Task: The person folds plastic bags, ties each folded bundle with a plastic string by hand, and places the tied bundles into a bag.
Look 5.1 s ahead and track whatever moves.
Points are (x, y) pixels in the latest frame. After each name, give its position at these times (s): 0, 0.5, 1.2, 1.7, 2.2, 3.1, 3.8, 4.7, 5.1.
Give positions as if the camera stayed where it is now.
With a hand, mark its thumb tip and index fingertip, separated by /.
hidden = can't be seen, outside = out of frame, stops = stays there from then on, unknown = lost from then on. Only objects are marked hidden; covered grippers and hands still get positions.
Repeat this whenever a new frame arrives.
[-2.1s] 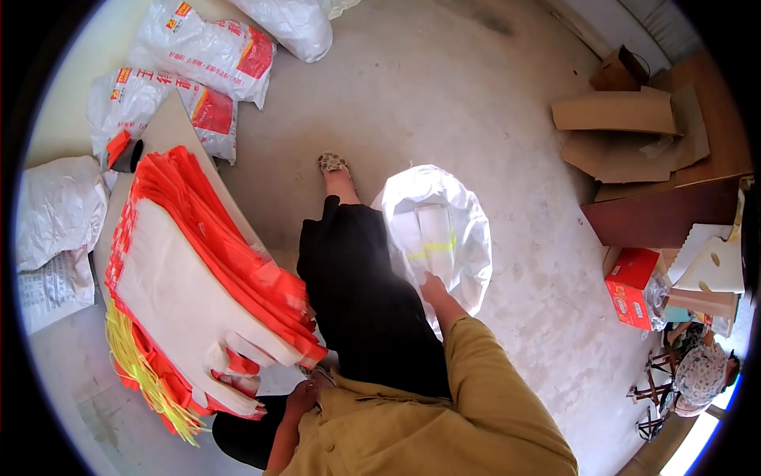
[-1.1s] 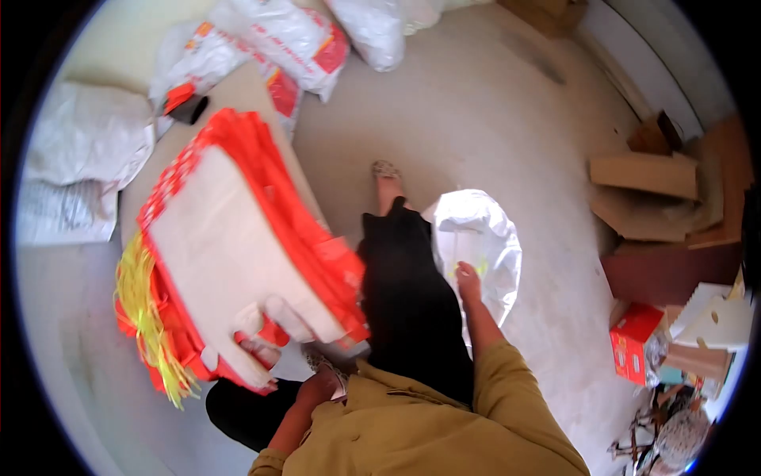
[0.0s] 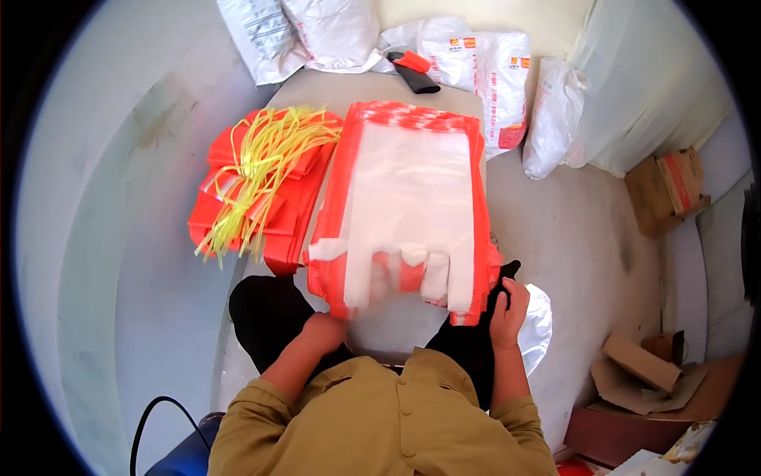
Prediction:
white plastic bag bundle: (410, 196) (410, 196) (409, 196) (411, 196) (414, 197) (418, 211) (417, 203) stops
left hand: (343, 331)/(340, 326) (341, 334)/(343, 323) (347, 301)/(365, 295) (344, 217)/(352, 206) (363, 253)/(361, 226) (369, 295)/(353, 259) (407, 252)/(410, 232) (414, 253)/(419, 248) (411, 251)/(416, 247)
right hand: (502, 294)/(505, 283) (405, 264)/(410, 232) (426, 245)/(418, 235) (430, 241)/(425, 231) (432, 252)/(428, 244) (429, 274)/(425, 266) (427, 280)/(425, 273) (483, 242)/(491, 223) (474, 231)/(485, 208)

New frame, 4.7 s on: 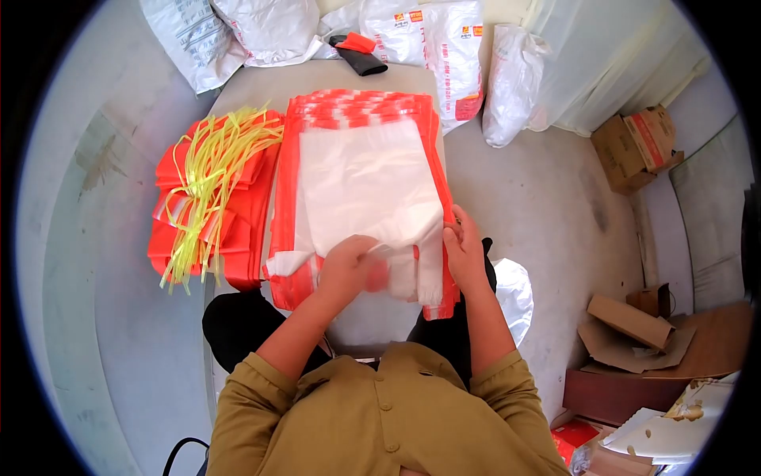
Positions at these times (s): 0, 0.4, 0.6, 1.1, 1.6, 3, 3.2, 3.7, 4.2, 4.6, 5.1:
white plastic bag bundle: (371, 190) (370, 190) (371, 191) (371, 194) (369, 192) (370, 185) (370, 186) (369, 185) (369, 186) (361, 193) (355, 198)
left hand: (374, 255)/(379, 248) (371, 253)/(375, 248) (375, 260)/(380, 252) (380, 274)/(384, 266) (379, 276)/(386, 265) (377, 256)/(377, 245) (369, 265)/(376, 246) (363, 260)/(375, 240) (354, 252)/(365, 235) (344, 262)/(352, 245) (319, 233)/(313, 226)
right hand: (448, 231)/(454, 209) (436, 220)/(446, 193) (440, 244)/(452, 211) (444, 253)/(441, 228) (401, 237)/(395, 224) (405, 259)/(396, 247) (403, 255)/(393, 247) (401, 253)/(391, 241) (399, 244)/(390, 235) (389, 251)/(386, 248) (382, 210)/(388, 209)

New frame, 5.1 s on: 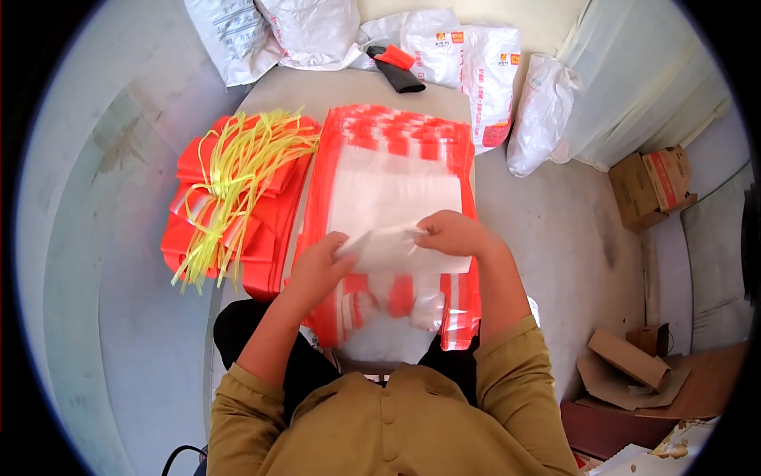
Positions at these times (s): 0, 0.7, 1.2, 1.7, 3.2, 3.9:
white plastic bag bundle: (392, 226) (396, 216) (397, 217) (397, 246) (397, 232) (400, 231)
left hand: (353, 258)/(346, 249) (346, 239)/(337, 232) (374, 274)/(383, 234) (357, 281)/(372, 264) (377, 268)/(379, 228) (377, 258)/(379, 226)
right hand: (419, 242)/(423, 240) (403, 252)/(401, 224) (405, 262)/(394, 229) (447, 276)/(436, 261) (444, 244)/(454, 217) (425, 256)/(419, 238)

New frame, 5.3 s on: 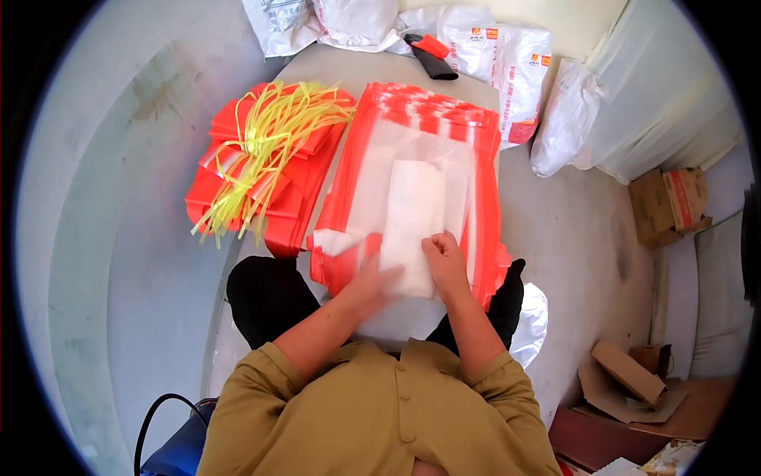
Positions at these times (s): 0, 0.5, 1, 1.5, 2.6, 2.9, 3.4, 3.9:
white plastic bag bundle: (414, 226) (410, 228) (411, 231) (421, 227) (435, 214) stops
yellow plastic string: hidden hidden hidden (327, 166) (402, 202) (405, 200) (470, 212) (443, 202)
left hand: (402, 269)/(398, 247) (405, 285)/(393, 249) (303, 213)/(276, 192) (342, 215)/(340, 206) (425, 239)/(409, 212) (423, 239)/(401, 207) (388, 216)/(398, 190) (403, 231)/(412, 226)
right hand: (424, 243)/(424, 244) (413, 253)/(441, 219) (420, 256)/(446, 218) (430, 239)/(431, 218) (506, 234)/(507, 229) (519, 244)/(523, 244) (488, 212)/(475, 202) (450, 219)/(443, 201)

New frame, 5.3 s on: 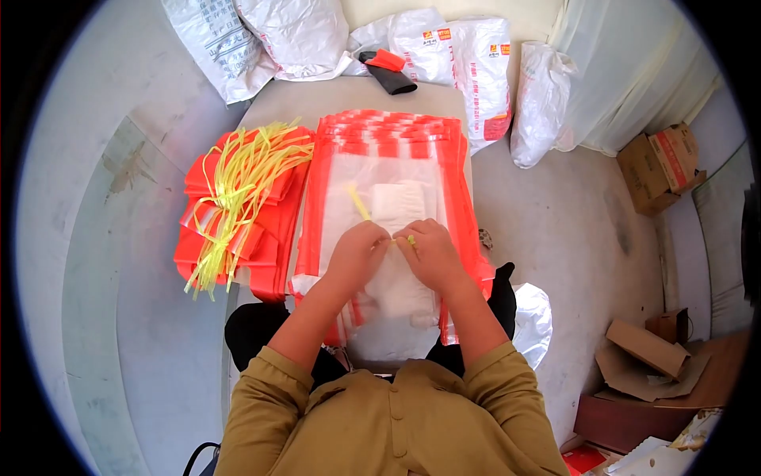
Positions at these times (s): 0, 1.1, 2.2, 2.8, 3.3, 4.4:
white plastic bag bundle: (400, 248) (411, 251) (414, 250) (413, 257) stops
yellow plastic string: (392, 237) (409, 246) (425, 260) (410, 238) (412, 233) (409, 243)
left hand: (385, 243)/(383, 239) (387, 243)/(379, 248) (408, 252)/(420, 242) (403, 241)/(399, 241) (401, 247)/(399, 250) (401, 247)/(401, 250)
right hand: (400, 247)/(398, 239) (429, 255)/(434, 256) (411, 248)/(412, 245) (415, 251)/(413, 244) (417, 244)/(410, 235) (413, 258)/(404, 249)

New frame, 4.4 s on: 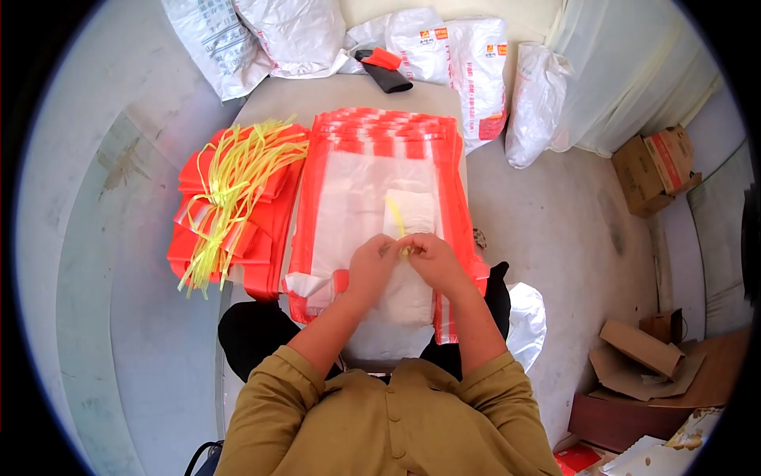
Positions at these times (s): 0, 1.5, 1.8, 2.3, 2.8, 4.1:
white plastic bag bundle: (408, 258) (364, 292) (377, 305) (417, 316) (516, 352) (487, 342)
yellow plastic string: (403, 242) (363, 280) (376, 299) (413, 311) (519, 348) (487, 344)
left hand: (396, 245)/(395, 249) (357, 306)/(378, 302) (372, 320)/(380, 314) (401, 331)/(409, 314) (377, 365)/(377, 353) (357, 360)/(353, 353)
right hand: (408, 256)/(398, 247) (395, 312)/(399, 275) (399, 337)/(401, 310) (429, 361)/(433, 329) (509, 372)/(517, 361) (474, 370)/(485, 365)

